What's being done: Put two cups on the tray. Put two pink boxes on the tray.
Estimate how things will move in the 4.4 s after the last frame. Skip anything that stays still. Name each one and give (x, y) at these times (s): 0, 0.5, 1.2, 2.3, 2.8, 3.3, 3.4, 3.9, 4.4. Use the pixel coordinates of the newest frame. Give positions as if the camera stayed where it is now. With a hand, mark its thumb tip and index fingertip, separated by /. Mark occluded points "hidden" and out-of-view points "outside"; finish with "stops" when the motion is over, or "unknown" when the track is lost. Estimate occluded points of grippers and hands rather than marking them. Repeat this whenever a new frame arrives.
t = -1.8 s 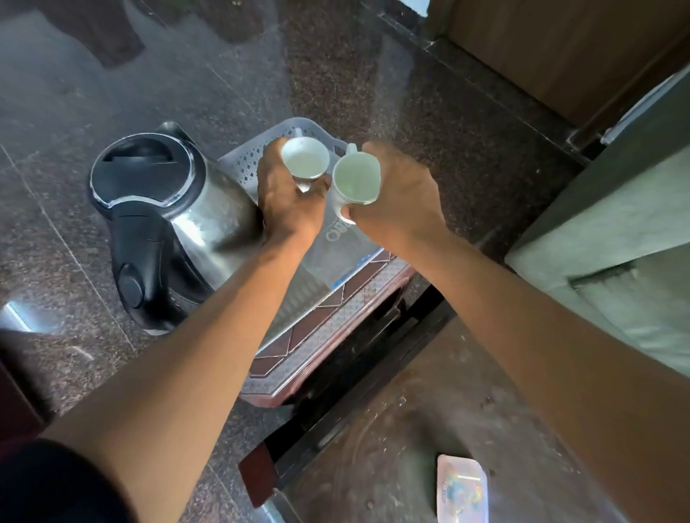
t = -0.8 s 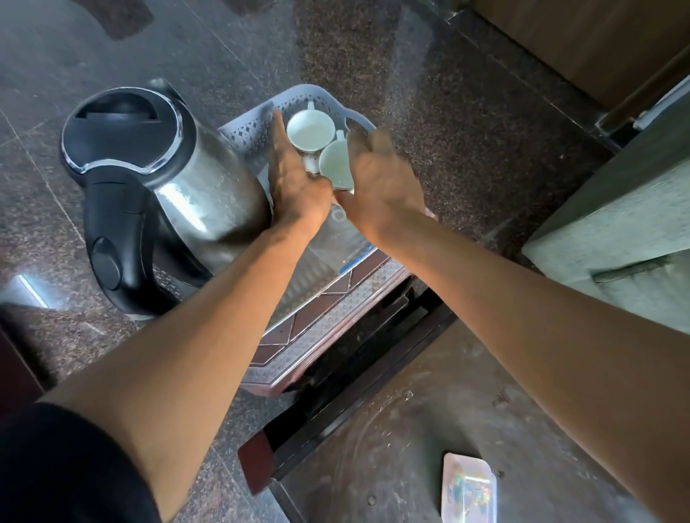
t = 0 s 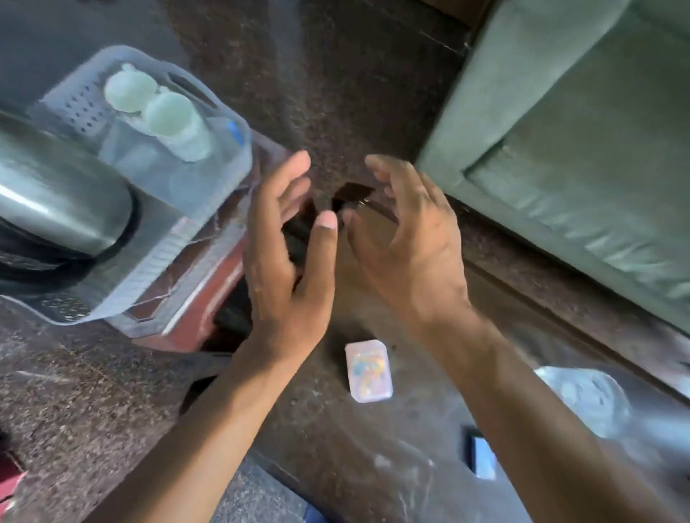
pink box with colorful contents: (369, 371) (369, 371) (369, 371) (369, 371) (369, 371) (353, 352) (356, 347) (273, 199) (116, 147)
pink lidded box: hidden outside (630, 515) (518, 475) (365, 374) (281, 341) (269, 334) (129, 220) (66, 244)
left hand: (319, 218)/(302, 173) (633, 487)/(643, 434) outside/(644, 505) (548, 491)/(492, 396) (403, 381)/(344, 314) (329, 348)/(269, 287) (321, 337)/(257, 278) (203, 227)/(129, 174) (139, 252)/(87, 195)
right hand: (353, 217)/(372, 169) (640, 473)/(655, 435) outside/(628, 472) (510, 517)/(529, 434) (373, 413)/(386, 348) (337, 364)/(355, 332) (339, 358)/(357, 326) (254, 203)/(272, 162) (112, 161)/(129, 135)

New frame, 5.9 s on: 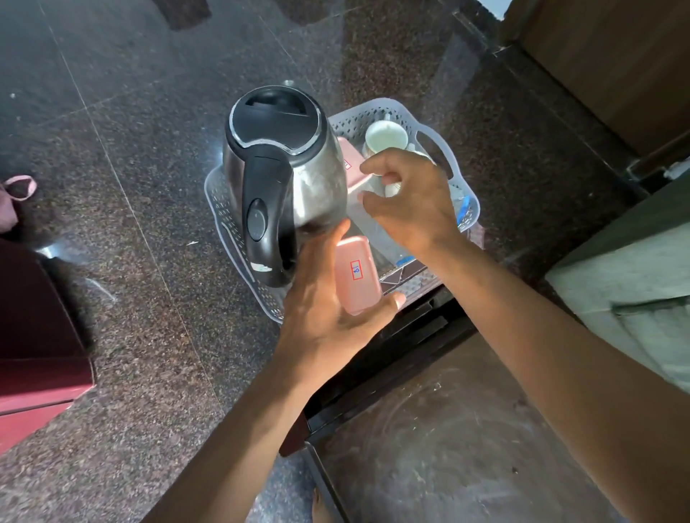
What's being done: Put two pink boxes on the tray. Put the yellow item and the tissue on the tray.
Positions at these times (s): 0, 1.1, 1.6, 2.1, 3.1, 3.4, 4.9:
pink lidded box: (357, 275) (394, 243) (377, 208) (378, 208) hidden hidden hidden
left hand: (404, 297)/(348, 219) (376, 231)/(359, 210) (366, 247)/(363, 217) (384, 269)/(391, 244) outside outside outside
right hand: (367, 197)/(362, 173) (391, 275)/(410, 234) (375, 228)/(397, 210) (388, 226)/(401, 213) outside outside outside

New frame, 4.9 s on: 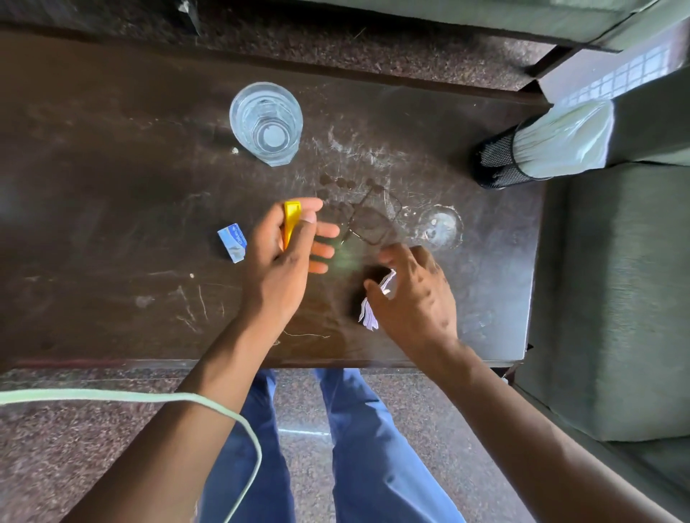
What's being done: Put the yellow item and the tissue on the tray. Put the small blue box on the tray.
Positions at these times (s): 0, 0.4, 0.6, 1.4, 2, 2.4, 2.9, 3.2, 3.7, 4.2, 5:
yellow plastic stick: (291, 221) (251, 221) (224, 222) outside outside outside outside outside outside outside outside
crumpled white tissue: (374, 304) (370, 303) (361, 297) outside outside outside outside outside outside hidden hidden
left hand: (305, 213)/(318, 209) (263, 212)/(275, 207) (235, 214)/(247, 206) outside outside outside outside outside outside outside (207, 292)/(126, 213)
right hand: (365, 282)/(379, 259) (362, 303)/(377, 277) (356, 297)/(360, 279) outside outside outside outside outside outside outside (244, 269)/(215, 222)

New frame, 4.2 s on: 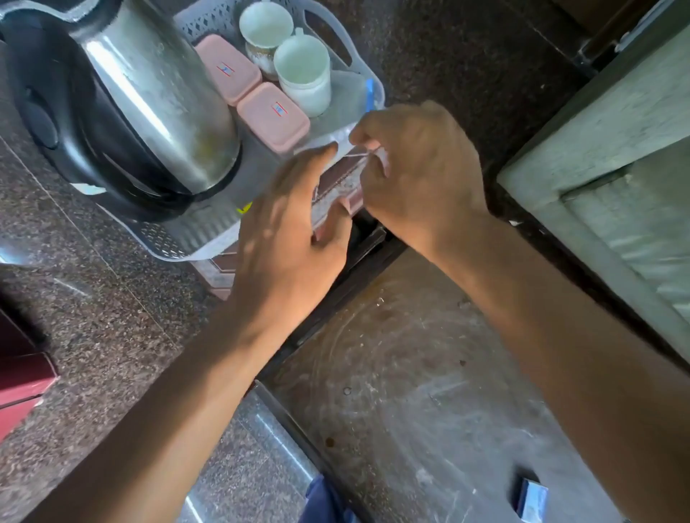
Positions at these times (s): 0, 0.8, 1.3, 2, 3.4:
small blue box: (530, 500) (530, 500) (523, 494) (492, 438) hidden
left hand: (337, 201)/(331, 147) (481, 522)/(488, 417) (474, 513)/(485, 416) (483, 410)/(486, 390) (255, 167)/(271, 149)
right hand: (380, 151)/(358, 129) outside/(534, 474) outside/(529, 477) (485, 459)/(506, 412) (318, 134)/(334, 86)

